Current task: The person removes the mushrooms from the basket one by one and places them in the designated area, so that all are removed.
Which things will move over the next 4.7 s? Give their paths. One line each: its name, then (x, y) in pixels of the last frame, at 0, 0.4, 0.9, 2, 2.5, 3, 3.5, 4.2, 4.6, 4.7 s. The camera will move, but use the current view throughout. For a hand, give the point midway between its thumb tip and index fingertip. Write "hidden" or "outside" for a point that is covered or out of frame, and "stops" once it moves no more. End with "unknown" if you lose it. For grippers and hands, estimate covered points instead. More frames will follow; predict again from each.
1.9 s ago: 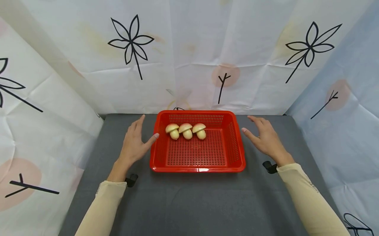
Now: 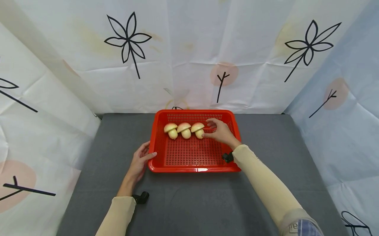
cream mushroom with pink cap: (198, 130) (198, 130) (198, 130) (200, 126) (206, 123) (226, 121) (246, 124) (255, 132) (251, 136) (250, 136)
right hand: (203, 129) (200, 129) (197, 130) (199, 127) (205, 124) (227, 123) (248, 126) (256, 133) (253, 136) (252, 136)

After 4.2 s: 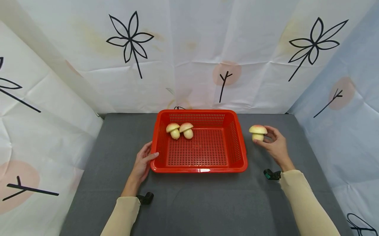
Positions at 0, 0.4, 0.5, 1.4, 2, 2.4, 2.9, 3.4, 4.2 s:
cream mushroom with pink cap: (258, 132) (254, 136) stops
right hand: (260, 134) (256, 136) (255, 136) (254, 137) (254, 136) (255, 135) (259, 131) (257, 124) (233, 116)

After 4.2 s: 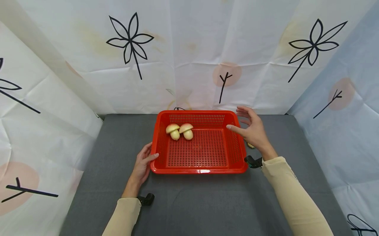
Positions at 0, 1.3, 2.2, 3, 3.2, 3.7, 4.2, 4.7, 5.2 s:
cream mushroom with pink cap: (187, 130) (187, 130) (186, 131) (187, 134) (188, 133) (191, 130) (197, 125) (203, 123) (213, 123)
right hand: (233, 117) (189, 124) (185, 132) (186, 134) (187, 134) (190, 131) (195, 126) (203, 125) (213, 124)

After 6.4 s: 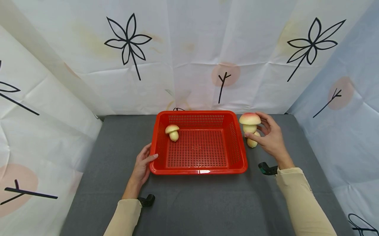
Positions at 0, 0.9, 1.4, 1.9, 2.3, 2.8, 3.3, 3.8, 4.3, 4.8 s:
cream mushroom with pink cap: (250, 123) (268, 130) (271, 134) (269, 138) stops
right hand: (251, 124) (270, 131) (273, 134) (271, 139) (270, 139) (270, 139) (270, 138) (271, 137) (273, 133) (266, 126)

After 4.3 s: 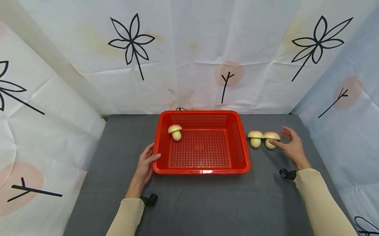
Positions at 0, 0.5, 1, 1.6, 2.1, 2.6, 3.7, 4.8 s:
right hand: (277, 133) (270, 126) (254, 122) (225, 121) (205, 123) (190, 126) (175, 131) (173, 135)

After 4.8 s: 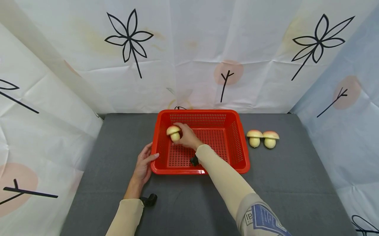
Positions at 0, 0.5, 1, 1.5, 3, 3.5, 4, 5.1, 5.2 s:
cream mushroom with pink cap: (174, 133) (174, 135) (173, 135) (178, 132) (208, 127) (224, 127) (240, 126) (265, 126) (267, 127)
right hand: (171, 134) (171, 136) (170, 137) (175, 133) (207, 130) (223, 129) (240, 127) (265, 129) (267, 129)

